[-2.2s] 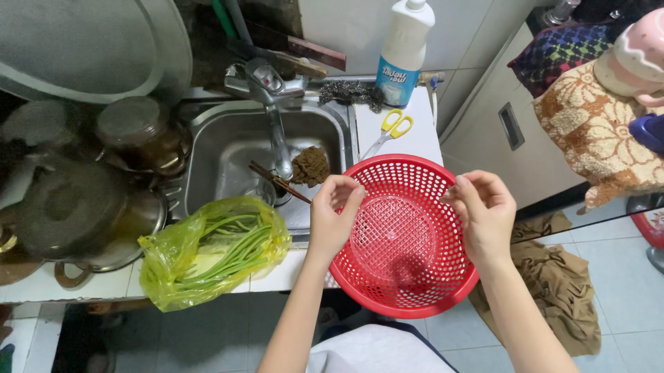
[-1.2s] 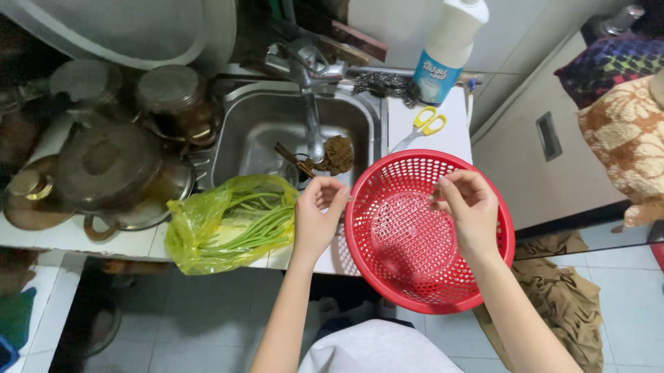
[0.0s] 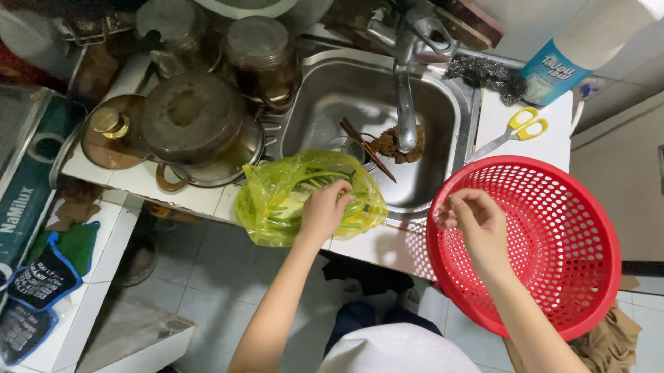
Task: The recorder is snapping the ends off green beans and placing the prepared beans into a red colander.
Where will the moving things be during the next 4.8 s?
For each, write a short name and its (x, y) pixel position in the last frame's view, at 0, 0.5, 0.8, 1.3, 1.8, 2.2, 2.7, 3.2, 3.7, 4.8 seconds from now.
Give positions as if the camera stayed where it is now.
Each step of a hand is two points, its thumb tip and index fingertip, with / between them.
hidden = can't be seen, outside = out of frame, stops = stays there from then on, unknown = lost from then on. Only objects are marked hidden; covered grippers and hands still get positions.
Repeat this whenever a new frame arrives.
yellow-handled scissors: (509, 135) (509, 135) (509, 135) (509, 135) (509, 135) (509, 135) (509, 135) (509, 135) (509, 135) (504, 168)
long green bean: hidden hidden hidden (319, 205) (335, 190) (380, 161) (454, 173) (440, 221) (408, 205) (373, 200)
yellow-green plastic bag of beans: (308, 198) (308, 198) (308, 198) (308, 198) (305, 206) (298, 209) stops
left hand: (354, 198)/(351, 193) (317, 195)/(315, 186) (302, 190)/(299, 182) (301, 194)/(294, 177) (293, 210)/(284, 199) (277, 208)/(269, 203) (355, 184)/(346, 158) (475, 211)/(481, 190) (460, 190)/(452, 186) (407, 173)/(407, 180)
right hand: (457, 199)/(452, 198) (371, 225)/(371, 206) (316, 255)/(312, 235) (343, 197)/(335, 196) (385, 168)/(372, 170) (463, 135)/(448, 140) (559, 152)/(534, 149) (510, 204)/(510, 188) (521, 184)/(515, 163) (529, 175)/(532, 158)

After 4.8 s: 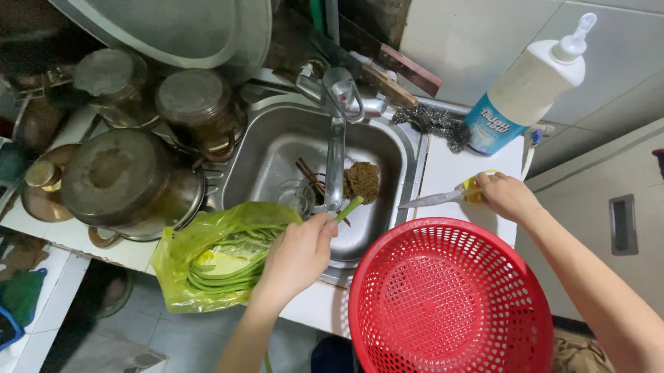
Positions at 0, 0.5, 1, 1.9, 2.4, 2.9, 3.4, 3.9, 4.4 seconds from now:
yellow-handled scissors: (456, 195) (452, 194) (386, 232) (385, 244) (380, 263) (465, 172) (453, 190) (453, 206) (453, 206)
long green bean: (296, 254) (296, 260) (287, 268) (294, 266) (290, 265) (278, 270) (303, 267) (359, 268) (360, 264)
left hand: (328, 224)/(333, 229) (331, 224)/(336, 228) (328, 233)/(328, 234) (334, 235)/(332, 236) (328, 236)/(327, 239) (322, 241)/(324, 240) (354, 257)/(346, 251) (403, 308)/(383, 244) (390, 283)/(384, 272)
right hand: (482, 200)/(484, 183) (470, 228)/(488, 209) (389, 274)/(415, 248) (385, 280)/(407, 270) (379, 287)/(390, 292) (485, 201)/(498, 187) (471, 201)/(480, 194) (397, 277)/(392, 282) (411, 285)/(409, 293)

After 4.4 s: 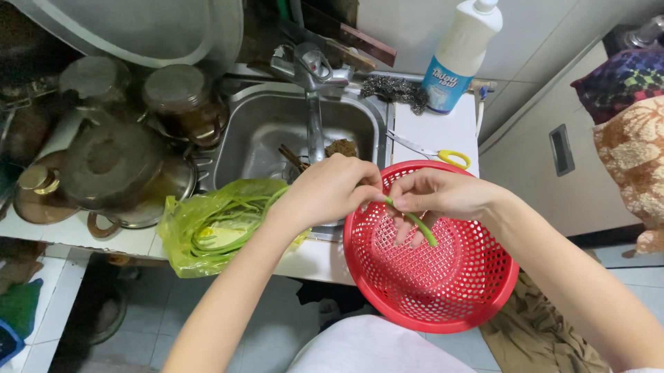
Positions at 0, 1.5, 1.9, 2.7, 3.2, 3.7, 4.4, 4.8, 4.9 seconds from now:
long green bean: (353, 190) (372, 177) (381, 173) (375, 161) (375, 193) (382, 214) (392, 221) stops
left hand: (379, 196)/(373, 191) (376, 177)/(368, 179) (382, 186)/(376, 183) (371, 168)/(363, 172) (377, 190)/(379, 199) (378, 215)/(377, 209) (389, 228)/(384, 180) (379, 215)/(372, 201) (376, 207)/(371, 200)
right hand: (397, 202)/(396, 213) (397, 182)/(385, 191) (391, 173)/(377, 182) (384, 162)/(374, 164) (413, 210)/(405, 209) (444, 165)/(429, 168) (385, 200)/(373, 205) (391, 209)/(387, 224) (392, 216)/(389, 233)

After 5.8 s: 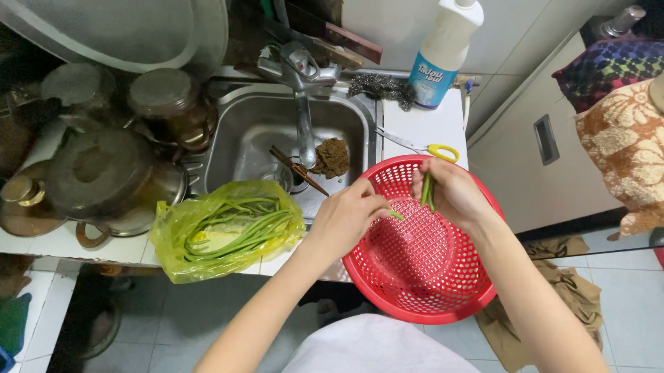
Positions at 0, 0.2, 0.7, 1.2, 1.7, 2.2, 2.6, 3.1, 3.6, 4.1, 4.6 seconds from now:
long green bean: (399, 212) (403, 217) (397, 218) (396, 190) (404, 218) (400, 230) (409, 209) (440, 203) (414, 221) (414, 226) (416, 211)
left hand: (386, 215)/(385, 207) (404, 235)/(407, 187) (372, 212)/(365, 204) (377, 197)/(373, 197) (398, 235)/(399, 215) (397, 236)/(380, 199) (365, 201)/(362, 193) (396, 228)/(399, 225) (381, 188)/(380, 208) (386, 196)/(382, 209) (397, 197)/(389, 202)
right hand: (435, 158)/(427, 166) (395, 190)/(385, 201) (391, 201)/(389, 217) (398, 179)/(395, 193) (400, 188)/(393, 197) (392, 216)/(390, 231) (401, 210)/(402, 224) (442, 164)/(433, 174) (405, 197)/(400, 208) (402, 201)/(398, 216) (405, 183)/(403, 193)

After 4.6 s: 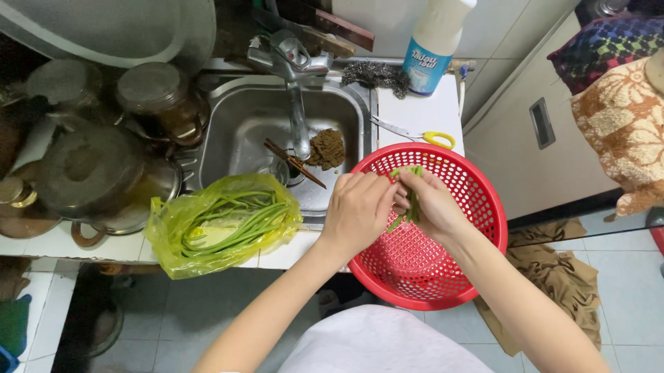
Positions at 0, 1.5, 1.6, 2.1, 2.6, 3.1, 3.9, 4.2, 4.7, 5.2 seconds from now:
long green bean: (411, 202) (407, 219) (405, 223) (404, 238) stops
long green bean: hidden hidden hidden (250, 205) (191, 207) (153, 226) (277, 212) (317, 219) stops
yellow-green plastic bag of beans: (222, 225) (222, 225) (222, 225) (222, 225) (222, 225) (235, 222) (227, 230) stops
left hand: (392, 189)/(385, 195) (274, 241)/(270, 232) (271, 236)/(268, 228) (255, 206)/(256, 202) (180, 210)/(181, 202) (141, 226)/(138, 215) (301, 170)/(296, 165) (334, 166)/(335, 168) (337, 161)/(342, 162) (337, 162)/(345, 163)
right hand: (400, 174)/(398, 184) (409, 227)/(403, 206) (406, 230)/(401, 209) (423, 154)/(429, 152) (319, 195)/(311, 191) (296, 212)/(295, 197) (330, 194)/(327, 190) (451, 142)/(453, 137) (442, 157)/(448, 147) (423, 177)/(437, 158)

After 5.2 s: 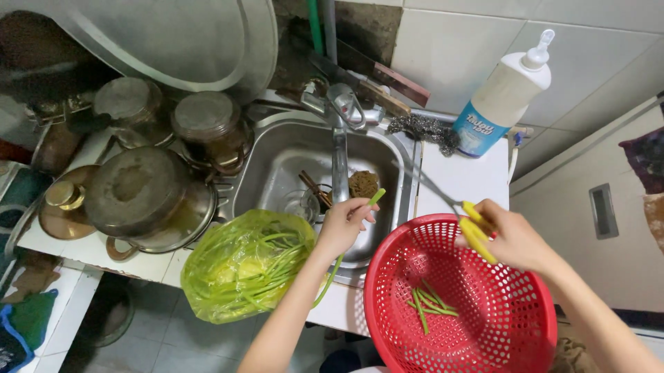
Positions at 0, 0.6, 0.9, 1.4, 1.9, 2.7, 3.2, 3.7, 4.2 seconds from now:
yellow-handled scissors: (454, 204) (408, 226) (408, 227) (415, 229) (462, 190) (447, 196) stops
long green bean: (338, 259) (337, 273) (336, 276) (331, 273) (335, 259) (392, 257) (395, 258) (402, 246) (421, 241)
left hand: (369, 207)/(376, 209) (370, 223)/(378, 221) (369, 226)/(375, 227) (361, 225)/(368, 225) (377, 224)/(381, 214) (429, 277)/(413, 238) (398, 261)/(396, 256) (400, 252)/(393, 247) (429, 257)/(426, 245)
right hand: (458, 239)/(475, 219) (417, 270)/(439, 241) (418, 264)/(439, 247) (424, 256)/(439, 252) (476, 207)/(488, 196) (435, 257)/(428, 261) (431, 279)/(428, 285) (430, 256)/(432, 268) (458, 214)/(454, 223)

